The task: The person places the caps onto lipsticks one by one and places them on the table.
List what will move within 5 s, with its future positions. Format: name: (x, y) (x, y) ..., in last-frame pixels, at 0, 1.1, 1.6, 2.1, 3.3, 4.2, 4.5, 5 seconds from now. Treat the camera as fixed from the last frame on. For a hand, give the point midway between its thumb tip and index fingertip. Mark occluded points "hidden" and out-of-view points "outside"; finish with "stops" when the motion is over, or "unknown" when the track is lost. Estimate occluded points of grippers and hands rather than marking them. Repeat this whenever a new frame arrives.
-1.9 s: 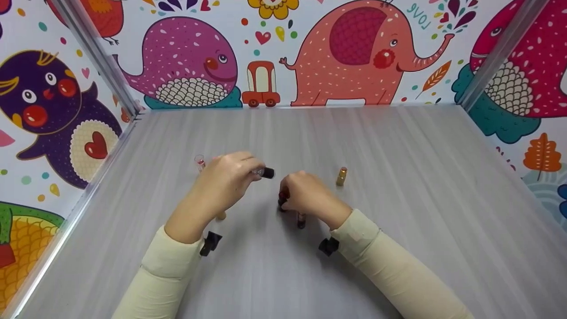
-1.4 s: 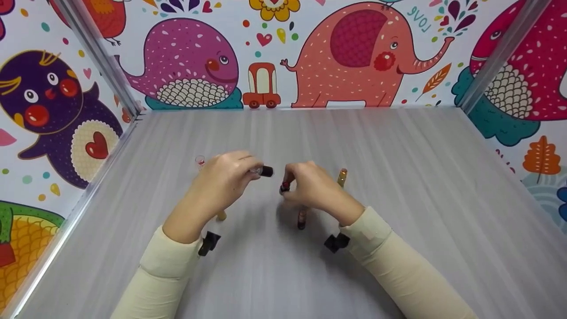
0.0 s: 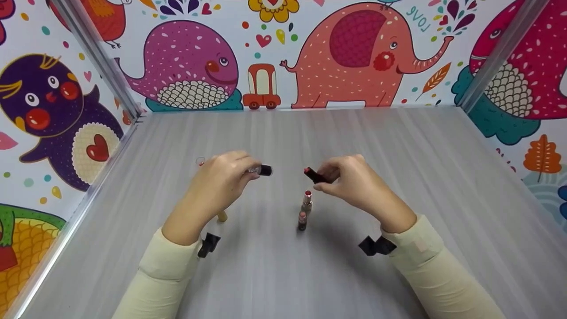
black lipstick cap with clear top: (260, 169) (266, 172) (273, 173) (279, 177) (284, 182) stops
red lipstick in black tube: (315, 176) (311, 179) (306, 184) (306, 183) (303, 183) (304, 182) stops
left hand: (260, 177) (265, 179) (272, 178) (277, 181) stops
right hand: (314, 188) (312, 189) (307, 192) (306, 192) (298, 192) stops

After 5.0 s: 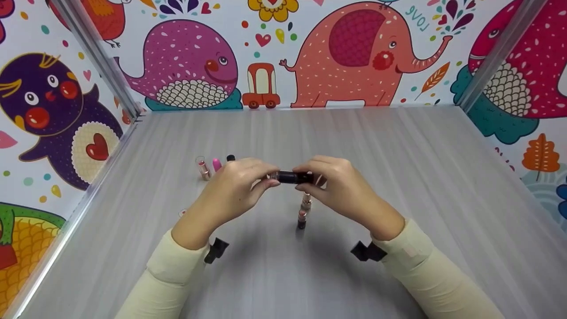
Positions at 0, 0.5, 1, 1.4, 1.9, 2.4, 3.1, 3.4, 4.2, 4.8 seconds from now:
black lipstick cap with clear top: (283, 176) (275, 167) (262, 165) (260, 164) (249, 161) stops
red lipstick in black tube: (303, 177) (292, 169) (271, 168) (267, 170) (253, 168) (249, 173) stops
left hand: (279, 183) (270, 172) (258, 167) (257, 164) (249, 160) (247, 162) (250, 160) (249, 160) (235, 186) (221, 212)
right hand: (295, 186) (305, 179) (314, 161) (325, 154) stops

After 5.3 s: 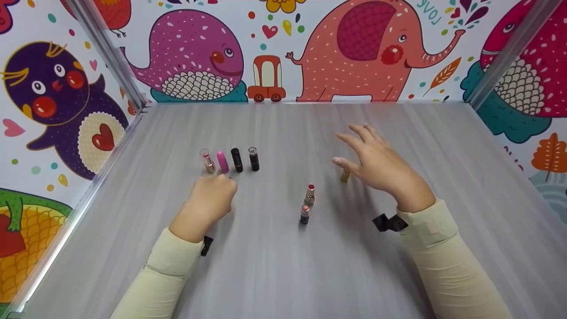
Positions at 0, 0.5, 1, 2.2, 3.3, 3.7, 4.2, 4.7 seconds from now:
gold lipstick cap: hidden hidden hidden hidden (234, 185) (238, 157) (238, 151) (249, 157)
lipstick in gold tube: (345, 175) (345, 175) (345, 176) (346, 175) (347, 172) (348, 173) (350, 164) (337, 157)
left hand: (224, 200) (229, 205) (230, 204) (231, 204) (236, 193) (235, 164) (234, 157) (245, 165)
right hand: (336, 153) (346, 167) (340, 184) (345, 186) (345, 185) (346, 184) (347, 176) (339, 170)

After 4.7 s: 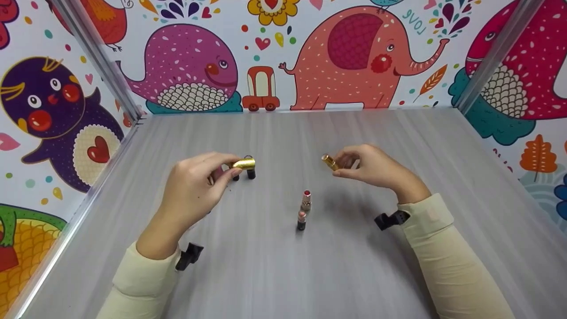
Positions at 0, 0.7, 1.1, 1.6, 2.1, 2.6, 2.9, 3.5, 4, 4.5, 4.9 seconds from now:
gold lipstick cap: (245, 164) (265, 174) (274, 182) (281, 187) (285, 194) (285, 195) (286, 196) (285, 197) (285, 197) (282, 192) (277, 186)
lipstick in gold tube: (330, 162) (310, 180) (302, 188) (301, 191) (303, 194) (303, 194) (303, 195) (302, 197) (301, 197) (300, 192) (294, 187)
left hand: (241, 172) (262, 182) (272, 189) (276, 193) (281, 200) (282, 202) (283, 202) (283, 204) (282, 203) (280, 198) (275, 192)
right hand: (333, 176) (315, 194) (309, 201) (305, 204) (302, 204) (301, 204) (301, 205) (301, 206) (301, 207) (304, 201) (312, 189)

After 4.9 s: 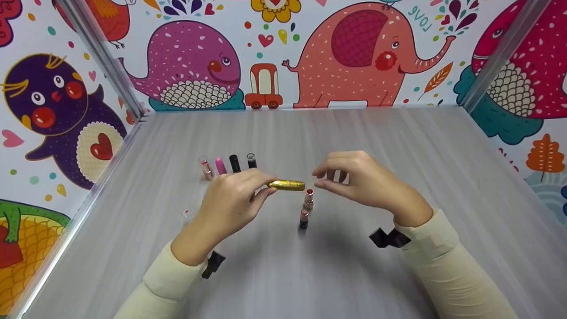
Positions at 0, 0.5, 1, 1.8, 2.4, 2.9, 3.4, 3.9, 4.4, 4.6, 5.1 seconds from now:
gold lipstick cap: (280, 184) (272, 183) (270, 182) (276, 173) (272, 171) (269, 171) (270, 169) (267, 161) stops
lipstick in gold tube: (297, 186) (285, 187) (282, 186) (286, 178) hidden hidden hidden (268, 171) stops
plain black lipstick cap: (206, 203) (206, 203) (206, 203) (206, 203) (206, 203) (206, 203) (206, 203) (206, 203) (206, 203) (208, 206) (224, 211)
left hand: (277, 190) (270, 186) (268, 187) (274, 177) (272, 165) (265, 167) (264, 165) (248, 161) (212, 200) (207, 204) (221, 213)
right hand: (314, 188) (321, 168) stops

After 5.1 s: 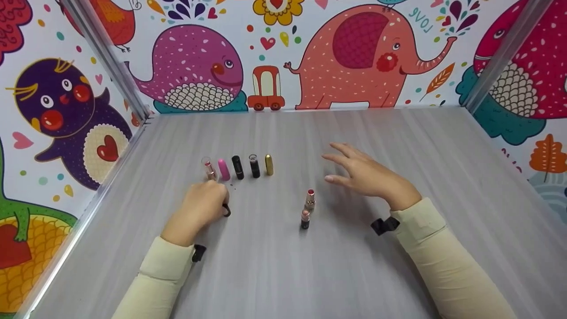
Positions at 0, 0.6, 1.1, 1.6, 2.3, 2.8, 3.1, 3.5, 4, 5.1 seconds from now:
plain black lipstick cap: (226, 210) (240, 218) (240, 218) (240, 218) (240, 218) (241, 219) (243, 208) (246, 187) (237, 166) (249, 174)
peach lipstick with black base: (305, 220) (305, 220) (305, 220) (305, 220) (296, 225) (296, 225) (296, 225) (296, 226) (296, 226) (295, 213)
left hand: (224, 213) (234, 210) (233, 210) (233, 210) (234, 211) (234, 213) (240, 216) (250, 195) (242, 170) (253, 181)
right hand: (324, 172) (317, 191) (309, 220) (304, 225) (296, 240) (295, 240) (296, 240) (295, 240) (296, 240) (302, 221)

